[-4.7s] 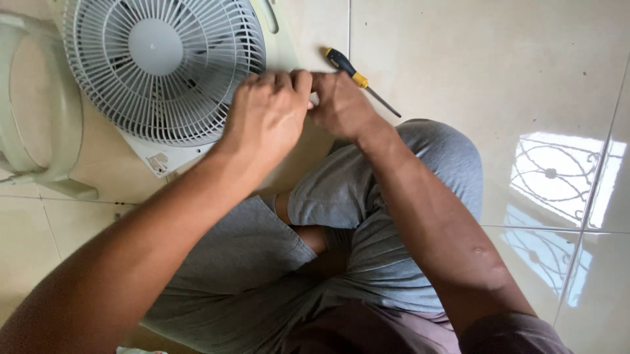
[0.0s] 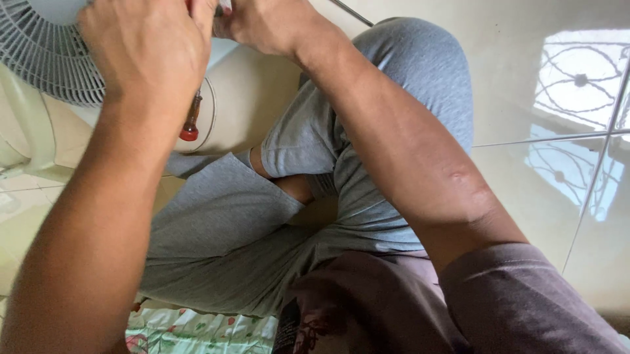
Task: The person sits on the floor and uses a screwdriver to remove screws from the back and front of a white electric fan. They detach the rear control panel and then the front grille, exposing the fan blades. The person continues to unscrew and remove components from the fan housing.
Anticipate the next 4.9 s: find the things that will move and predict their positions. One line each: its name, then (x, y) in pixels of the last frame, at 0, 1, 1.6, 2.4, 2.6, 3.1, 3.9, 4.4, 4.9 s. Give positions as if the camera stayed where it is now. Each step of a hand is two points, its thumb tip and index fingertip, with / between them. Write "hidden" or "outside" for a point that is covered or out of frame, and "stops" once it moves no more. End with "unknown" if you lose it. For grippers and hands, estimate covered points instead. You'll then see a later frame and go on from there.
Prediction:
white electric fan with round grille: (64, 25) (64, 25) (64, 25) (64, 25) (64, 25) outside (47, 13) (61, 19) (20, 8)
red and black screwdriver: hidden hidden outside (190, 3) outside outside outside outside outside
left hand: outside (184, 7)/(169, 12) outside (204, 5)/outside outside (174, 59)/(110, 10) (128, 111)/(118, 75) (109, 108)/(121, 88) (105, 105)/(115, 86)

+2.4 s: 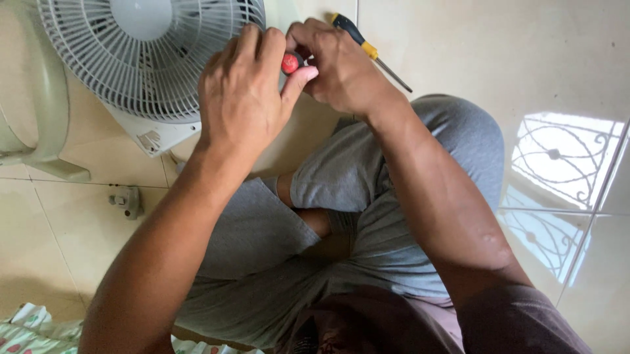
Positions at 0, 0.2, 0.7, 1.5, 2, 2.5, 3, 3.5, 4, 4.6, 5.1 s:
white electric fan with round grille: (148, 28) (148, 28) (135, 21) (143, 34) (163, 45) (145, 29) stops
red and black screwdriver: (291, 63) (303, 59) outside (315, 19) (327, 12) (304, 31) (270, 85) (258, 86) (257, 82) hidden hidden
left hand: (310, 71)/(283, 46) (309, 62)/(290, 47) (253, 97)/(215, 51) (174, 125)/(177, 93) (154, 118)/(172, 102) (151, 115)/(168, 101) (143, 117)/(167, 96) (142, 115)/(159, 93) (148, 118)/(155, 91) (249, 106)/(241, 96) (247, 100)/(238, 93)
right hand: (302, 82)/(290, 48) (305, 85)/(285, 49) (320, 9)/outside (308, 38)/(318, 21) (311, 21)/outside (288, 48)/(297, 26) (262, 100)/(261, 81) (251, 102)/(245, 83) (250, 101)/(245, 82) (265, 101)/(249, 92) (274, 102)/(248, 81)

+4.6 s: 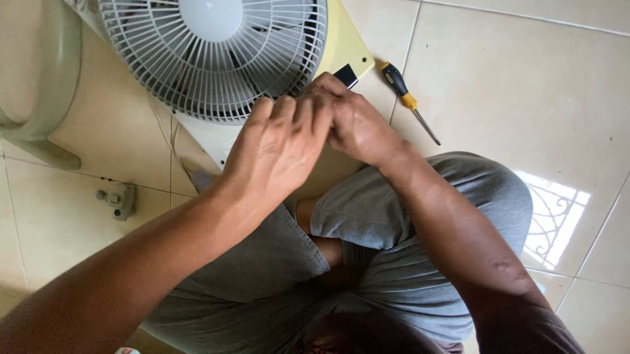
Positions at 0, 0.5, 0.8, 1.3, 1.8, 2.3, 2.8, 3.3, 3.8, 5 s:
red and black screwdriver: hidden hidden hidden (318, 98) (318, 98) (317, 98) (306, 104) (308, 108) hidden (298, 99)
left hand: (306, 123)/(303, 113) (303, 116)/(297, 107) (306, 115)/(297, 107) (306, 108)/(304, 88) (315, 92)/(293, 90) (315, 103)/(285, 100) (307, 109)/(280, 102) (316, 118)/(284, 107) (303, 112)/(316, 97) (327, 105)/(319, 86)
right hand: (316, 120)/(304, 108) (324, 122)/(307, 97) (326, 123)/(306, 101) (321, 116)/(309, 86) (310, 112)/(307, 82) (305, 120)/(309, 87) (298, 125)/(299, 88) (304, 126)/(303, 88) (305, 120)/(300, 98) (318, 114)/(310, 80)

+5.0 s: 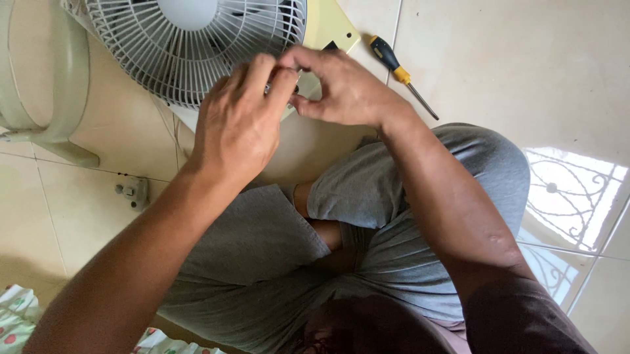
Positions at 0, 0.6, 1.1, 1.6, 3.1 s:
red and black screwdriver: (268, 88) hidden hidden hidden (291, 64)
left hand: (293, 92)/(281, 73) (301, 90)/(280, 69) (295, 87)/(282, 62) (287, 92)/(271, 73) (252, 107)/(234, 79)
right hand: (294, 103)/(283, 70) (293, 105)/(285, 71) (286, 102)/(283, 65) (289, 112)/(279, 71) (288, 77)/(277, 36)

